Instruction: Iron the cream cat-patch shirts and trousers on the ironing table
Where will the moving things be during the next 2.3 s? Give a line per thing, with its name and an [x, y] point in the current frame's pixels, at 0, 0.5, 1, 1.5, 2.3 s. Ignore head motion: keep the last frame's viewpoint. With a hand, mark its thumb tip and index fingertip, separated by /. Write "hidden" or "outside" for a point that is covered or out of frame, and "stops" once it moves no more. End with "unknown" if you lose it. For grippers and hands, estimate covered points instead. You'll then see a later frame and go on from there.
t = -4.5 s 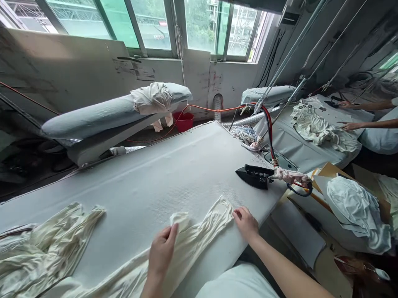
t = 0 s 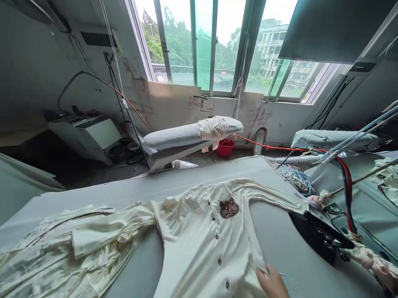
cream cat-patch shirt: hidden [206, 202] [219, 253] [225, 251] [224, 253]

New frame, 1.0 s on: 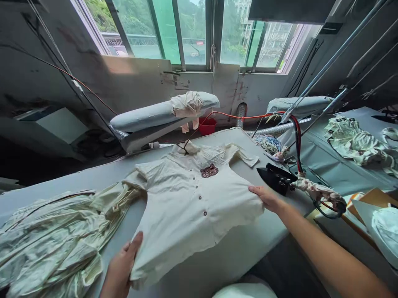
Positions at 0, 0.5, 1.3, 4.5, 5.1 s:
black steam iron: [275, 178] [275, 178] [272, 182] [265, 170] [265, 170]
cream cat-patch shirt: [193, 203] [200, 203] [201, 205] [205, 253] [193, 238]
left hand: [145, 230]/[149, 236] [205, 253]/[202, 249] [216, 250]/[217, 251] [183, 274]/[181, 260] [179, 218]/[179, 223]
right hand: [245, 188]/[244, 195] [241, 236]/[234, 229] [258, 173]/[265, 176] [246, 246]/[238, 232] [210, 203]/[210, 208]

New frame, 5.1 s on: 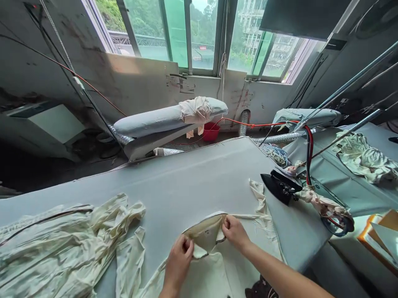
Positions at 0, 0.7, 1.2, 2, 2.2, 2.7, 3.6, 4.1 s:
black steam iron: [280, 186] [280, 186] [280, 186] [280, 186] [279, 185] [239, 262] [222, 256] [201, 248]
cream cat-patch shirt: [208, 269] [214, 281] [212, 286] [231, 283] [232, 287] outside outside outside
left hand: [191, 242]/[191, 248] [198, 242]/[199, 241] [195, 228]/[193, 241] [226, 223]/[225, 233] [219, 282]/[216, 267] [231, 209]/[225, 215] [190, 239]/[193, 240] outside
right hand: [225, 224]/[224, 229] [218, 237]/[210, 230] [211, 221]/[212, 217] [273, 196]/[268, 188] [279, 175]/[282, 169] [240, 293]/[243, 280] [210, 285]/[222, 275] [179, 260]/[189, 252]

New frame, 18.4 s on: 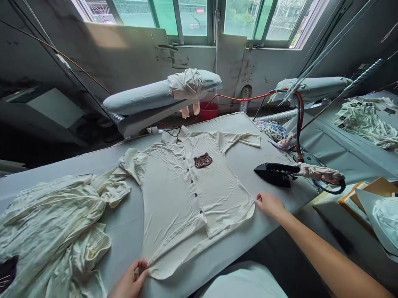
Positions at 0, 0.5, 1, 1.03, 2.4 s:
black steam iron: [274, 174] [274, 174] [274, 174] [273, 173] [192, 265]
left hand: [150, 266]/[149, 270] [197, 229]/[197, 218] [206, 233]/[206, 232] [206, 233]/[206, 232] [139, 272]/[142, 277]
right hand: [254, 201]/[255, 201] [222, 231]/[217, 228] [265, 181]/[261, 177] [268, 177]/[264, 173] [165, 295]/[178, 277]

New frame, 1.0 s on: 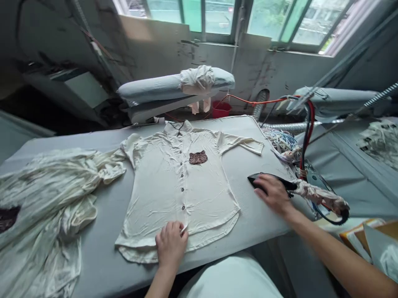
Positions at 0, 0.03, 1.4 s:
black steam iron: [271, 185] [268, 185] [160, 256]
left hand: [183, 229]/[183, 228] [183, 229]/[184, 228] [114, 248]/[116, 253]
right hand: [255, 191]/[252, 187] [259, 188]/[257, 183] [126, 276]/[145, 263]

